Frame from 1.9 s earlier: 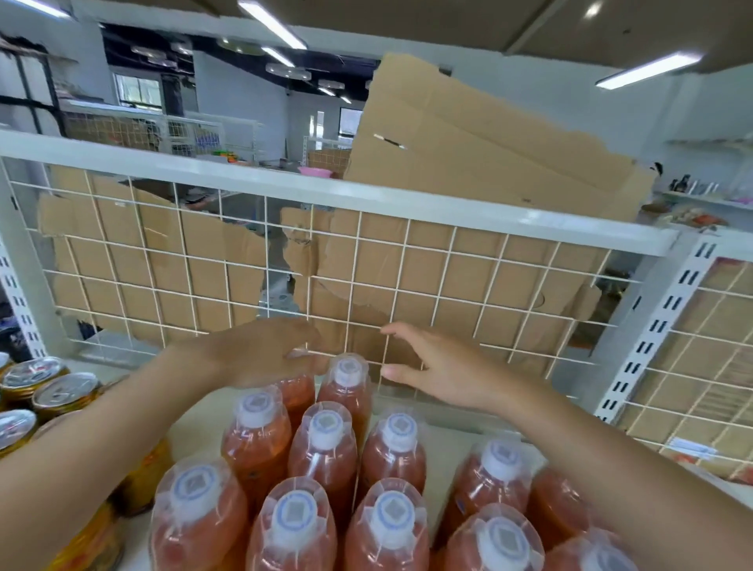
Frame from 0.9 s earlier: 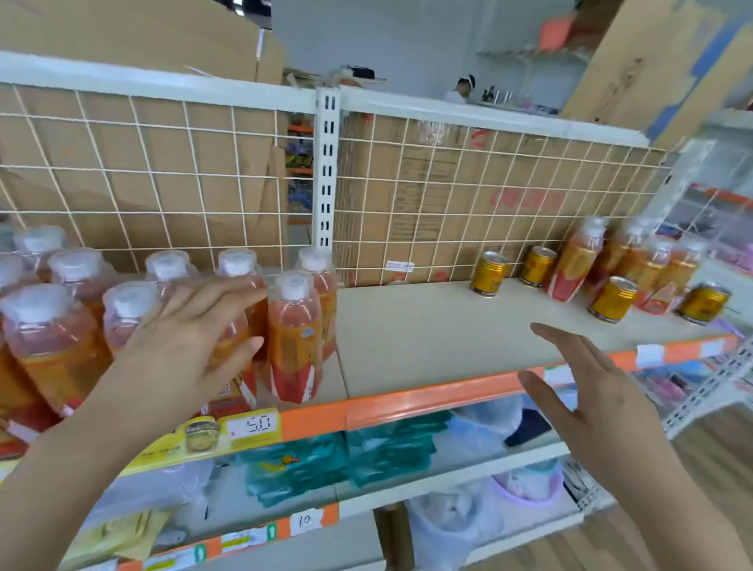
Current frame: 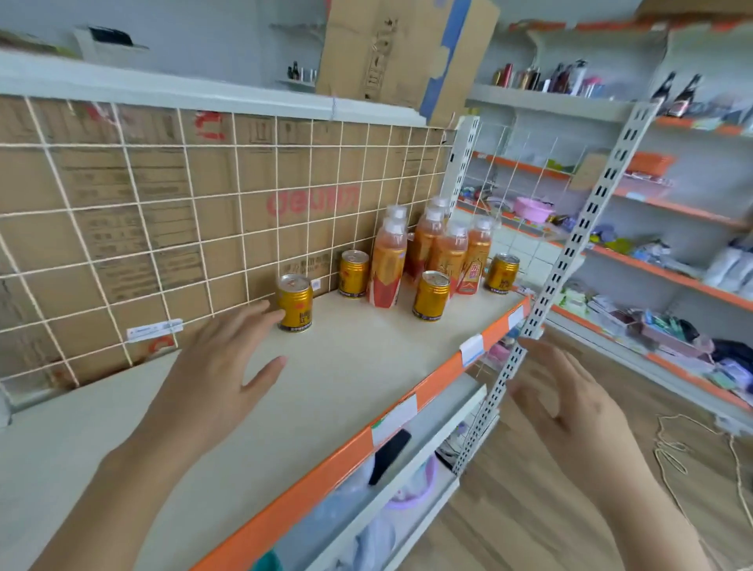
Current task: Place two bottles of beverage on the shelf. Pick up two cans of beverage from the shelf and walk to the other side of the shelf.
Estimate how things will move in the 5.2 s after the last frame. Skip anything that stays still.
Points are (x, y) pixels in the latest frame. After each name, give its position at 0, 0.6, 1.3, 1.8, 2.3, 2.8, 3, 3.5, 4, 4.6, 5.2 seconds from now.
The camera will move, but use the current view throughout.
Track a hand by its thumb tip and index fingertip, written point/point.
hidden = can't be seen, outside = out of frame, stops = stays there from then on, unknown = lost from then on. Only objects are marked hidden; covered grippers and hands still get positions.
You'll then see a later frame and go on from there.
short gold drink can: (294, 303) (294, 303) (303, 315) (327, 368) outside hidden hidden hidden hidden hidden hidden
short gold drink can: (431, 295) (431, 295) (426, 300) (388, 330) (294, 420) hidden hidden hidden hidden hidden hidden
left hand: (284, 355)/(283, 317) (319, 308)/(304, 275) (319, 309)/(293, 295) (353, 360)/(308, 346) outside unknown
right hand: (515, 389)/(510, 344) (452, 307)/(458, 281) (414, 314)/(417, 270) (376, 351)/(378, 313) (272, 464)/(275, 393) unknown

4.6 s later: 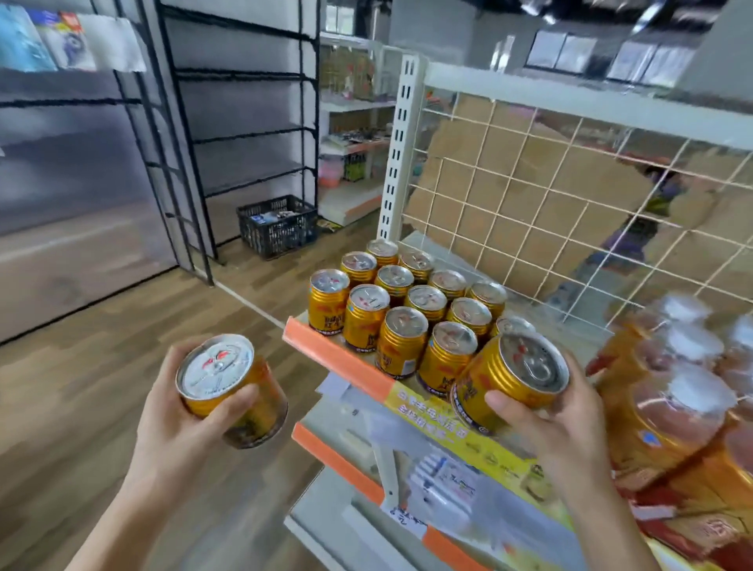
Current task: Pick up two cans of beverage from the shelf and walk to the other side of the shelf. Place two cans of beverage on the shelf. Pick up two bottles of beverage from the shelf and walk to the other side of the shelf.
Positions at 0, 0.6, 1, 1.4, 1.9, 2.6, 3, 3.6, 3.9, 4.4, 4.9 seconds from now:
short gold drink can: (232, 390) (428, 199) (481, 228) (467, 267) (463, 269) (463, 269) (463, 269) hidden hidden hidden hidden
short gold drink can: (509, 380) (558, 257) (547, 288) (527, 310) (527, 312) (527, 312) (527, 312) hidden hidden hidden hidden
left hand: (257, 408)/(241, 352) (448, 198)/(442, 174) (503, 236)/(498, 217) (467, 280)/(481, 261) (472, 273)/(482, 257) (417, 298)/(433, 291) (522, 481)/(532, 453) outside unknown
right hand: (483, 412)/(513, 339) (531, 254)/(573, 240) (526, 288)/(562, 273) (505, 314)/(533, 302) (526, 297)/(558, 293) (573, 457)/(620, 450) outside unknown

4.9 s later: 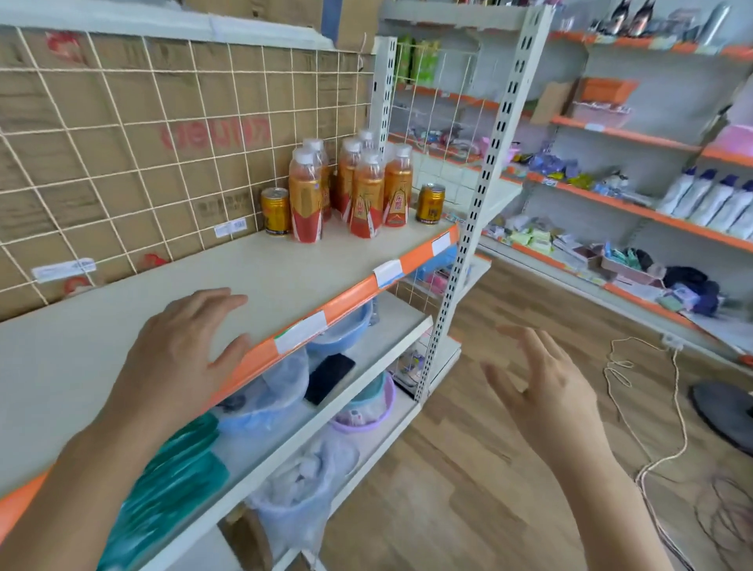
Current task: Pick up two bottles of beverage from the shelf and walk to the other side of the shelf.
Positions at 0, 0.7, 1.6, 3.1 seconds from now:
orange drink bottle with clear cap: (306, 197) (306, 197) (302, 216) outside
orange drink bottle with clear cap: (367, 195) (367, 195) (335, 203) outside
left hand: (246, 338)/(242, 307) (311, 190)/(291, 162) (322, 197)/(294, 175) outside
right hand: (482, 368)/(492, 338) (402, 198)/(414, 176) (329, 204)/(324, 181) outside

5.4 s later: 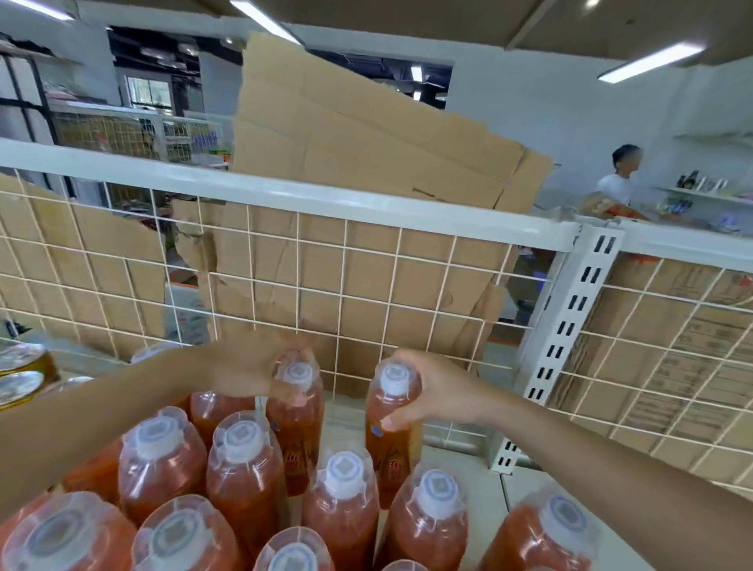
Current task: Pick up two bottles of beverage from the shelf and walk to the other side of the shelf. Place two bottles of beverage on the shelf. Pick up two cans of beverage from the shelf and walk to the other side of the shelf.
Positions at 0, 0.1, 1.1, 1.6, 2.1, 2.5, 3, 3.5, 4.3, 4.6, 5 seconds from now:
orange drink bottle with clear cap: (392, 429) (374, 435) (345, 409) stops
right hand: (382, 428)/(379, 377) (370, 437)/(363, 387) (409, 426)/(414, 351) outside unknown

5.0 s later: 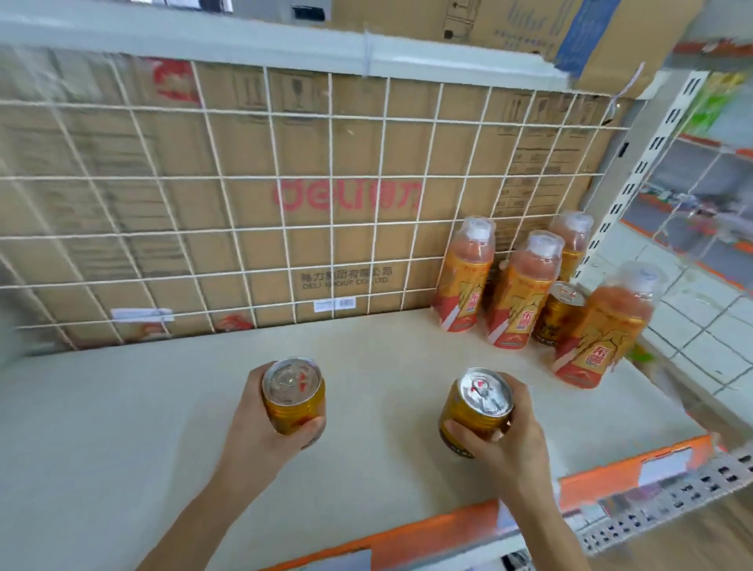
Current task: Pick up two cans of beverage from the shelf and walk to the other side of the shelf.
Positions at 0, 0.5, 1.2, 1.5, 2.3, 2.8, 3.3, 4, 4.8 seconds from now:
short gold drink can: (294, 400) outside hidden hidden hidden hidden hidden hidden outside
short gold drink can: (475, 412) (247, 436) outside outside hidden hidden hidden hidden outside
left hand: (325, 428)/(295, 373) (59, 538)/outside unknown
right hand: (447, 432)/(482, 380) (221, 475)/(243, 401) outside outside unknown

